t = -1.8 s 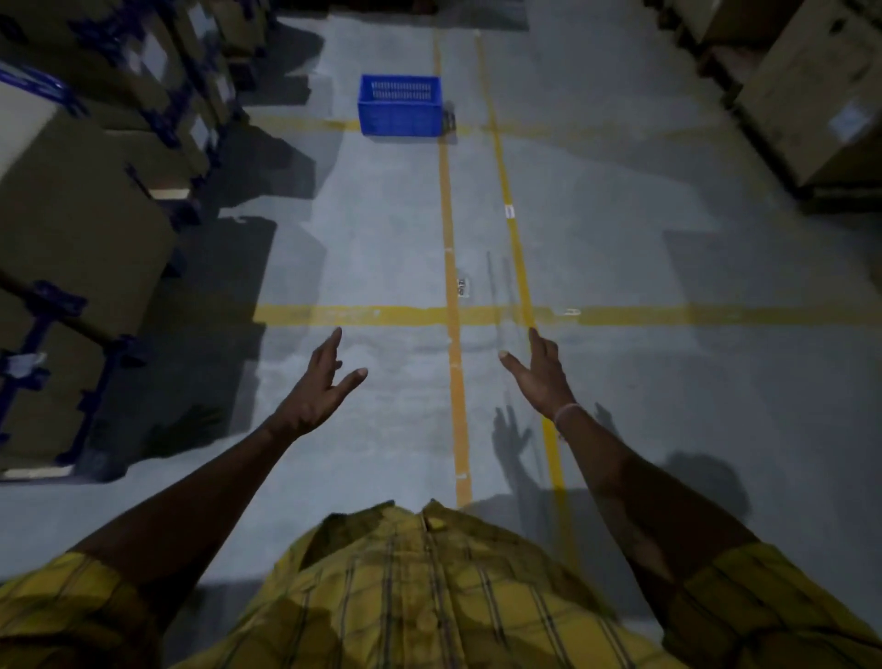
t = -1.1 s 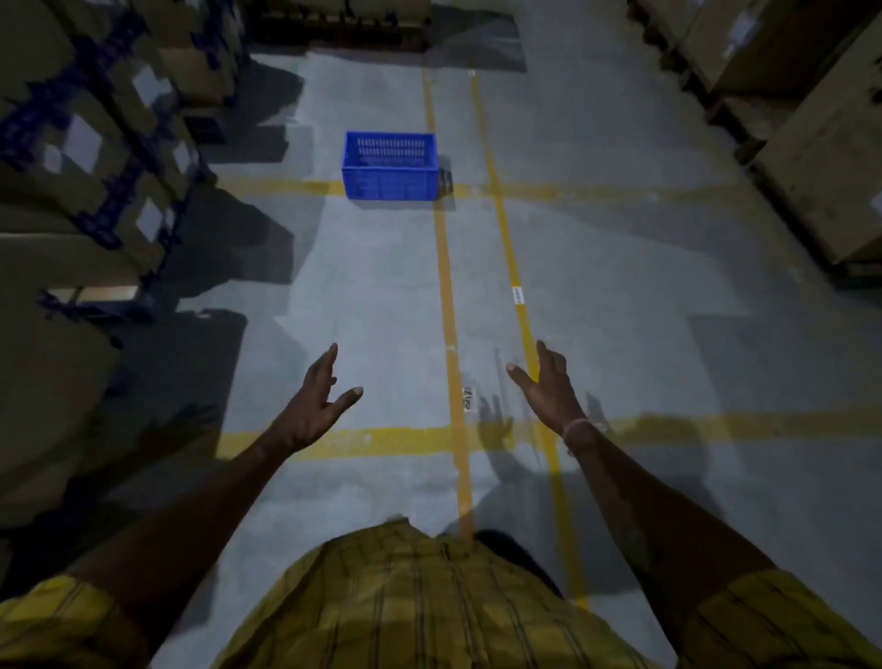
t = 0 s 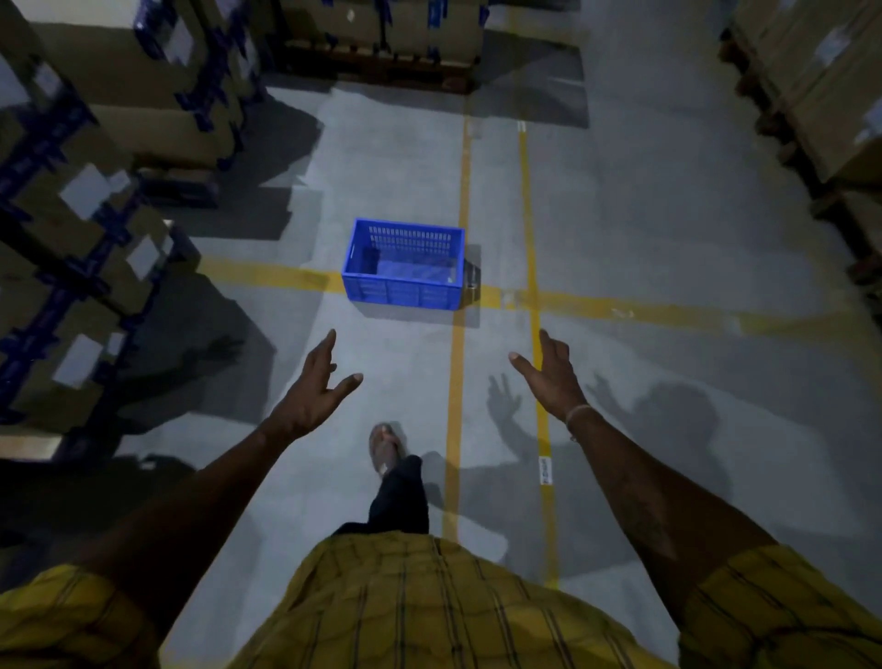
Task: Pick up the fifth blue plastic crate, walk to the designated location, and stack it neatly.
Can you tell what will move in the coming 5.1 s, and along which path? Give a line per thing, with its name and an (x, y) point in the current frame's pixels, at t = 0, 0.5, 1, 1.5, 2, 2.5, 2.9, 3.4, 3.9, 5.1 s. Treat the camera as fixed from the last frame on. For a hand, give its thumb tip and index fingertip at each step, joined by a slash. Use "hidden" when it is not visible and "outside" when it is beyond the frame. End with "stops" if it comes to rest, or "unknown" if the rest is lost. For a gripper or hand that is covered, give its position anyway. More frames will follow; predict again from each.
blue plastic crate: (404, 263) (404, 263) (404, 263) (404, 263) (408, 263) (405, 248) (384, 177) (343, 117) (324, 110) (229, 376)
left hand: (361, 375)/(331, 331) (352, 223)/(332, 195) (371, 180)/(356, 158) (373, 210)/(361, 204) (365, 252)/(356, 238) (351, 238)/(349, 216) (314, 164)/(309, 140) (263, 118)/(246, 93) (271, 140)/(242, 116) (282, 480)/(234, 505)
right hand: (512, 352)/(542, 332) (462, 218)/(488, 211) (458, 169)/(478, 171) (443, 214)/(458, 210) (445, 261)/(459, 249) (457, 240)/(460, 226) (450, 153)/(449, 140) (422, 74)/(412, 59) (383, 39)/(361, 22) (188, 247)/(164, 258)

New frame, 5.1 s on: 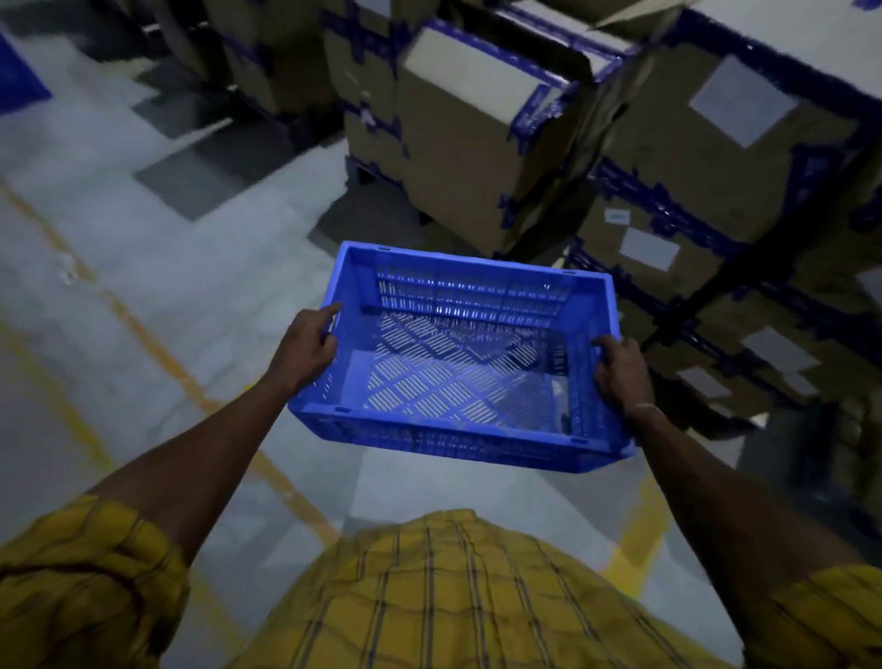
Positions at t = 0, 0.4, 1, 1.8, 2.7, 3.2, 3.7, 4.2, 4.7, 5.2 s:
blue plastic crate: (463, 357) (369, 289) (256, 192) (78, 115) outside outside outside outside outside outside
left hand: (328, 338)/(335, 305) (238, 312)/(237, 284) (134, 247)/(119, 222) outside outside outside outside outside outside outside
right hand: (599, 369)/(594, 348) (491, 269)/(481, 254) (358, 148)/(343, 140) (181, 81)/(167, 64) outside outside outside outside outside outside

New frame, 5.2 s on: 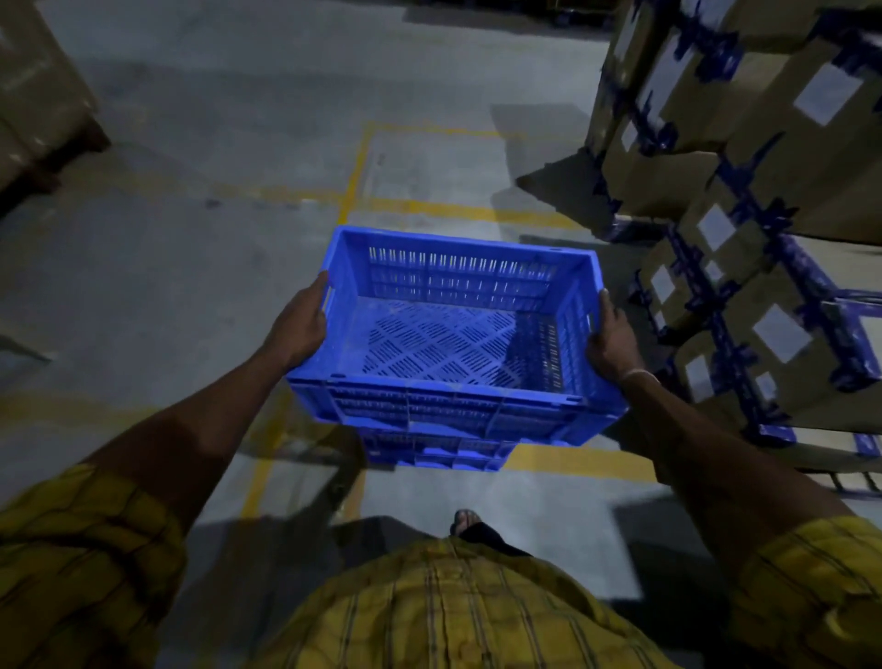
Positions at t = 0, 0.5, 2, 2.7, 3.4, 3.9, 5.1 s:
blue plastic crate: (460, 334) (459, 290) (454, 278) stops
left hand: (317, 311)/(321, 273) (329, 274)/(327, 242) (392, 291)/(375, 256) (536, 310)/(520, 273) (529, 307)/(518, 268) (513, 296)/(511, 259) (323, 253)/(310, 215)
right hand: (593, 338)/(606, 294) (581, 297)/(593, 252) (543, 300)/(591, 273) (552, 295)/(603, 276) (601, 262)/(571, 281) (527, 276)/(540, 269) (409, 283)/(441, 284)

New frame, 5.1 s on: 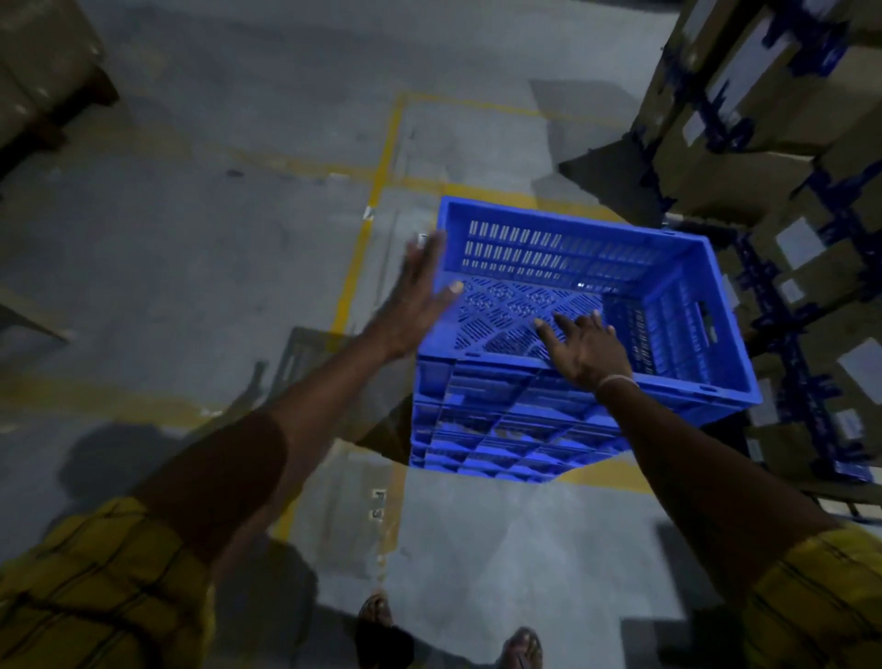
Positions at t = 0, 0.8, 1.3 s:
left hand: (453, 287)/(436, 239) (503, 322)/(477, 269) (509, 328)/(489, 275)
right hand: (539, 323)/(559, 318) (550, 321)/(571, 308) (712, 361)/(735, 325)

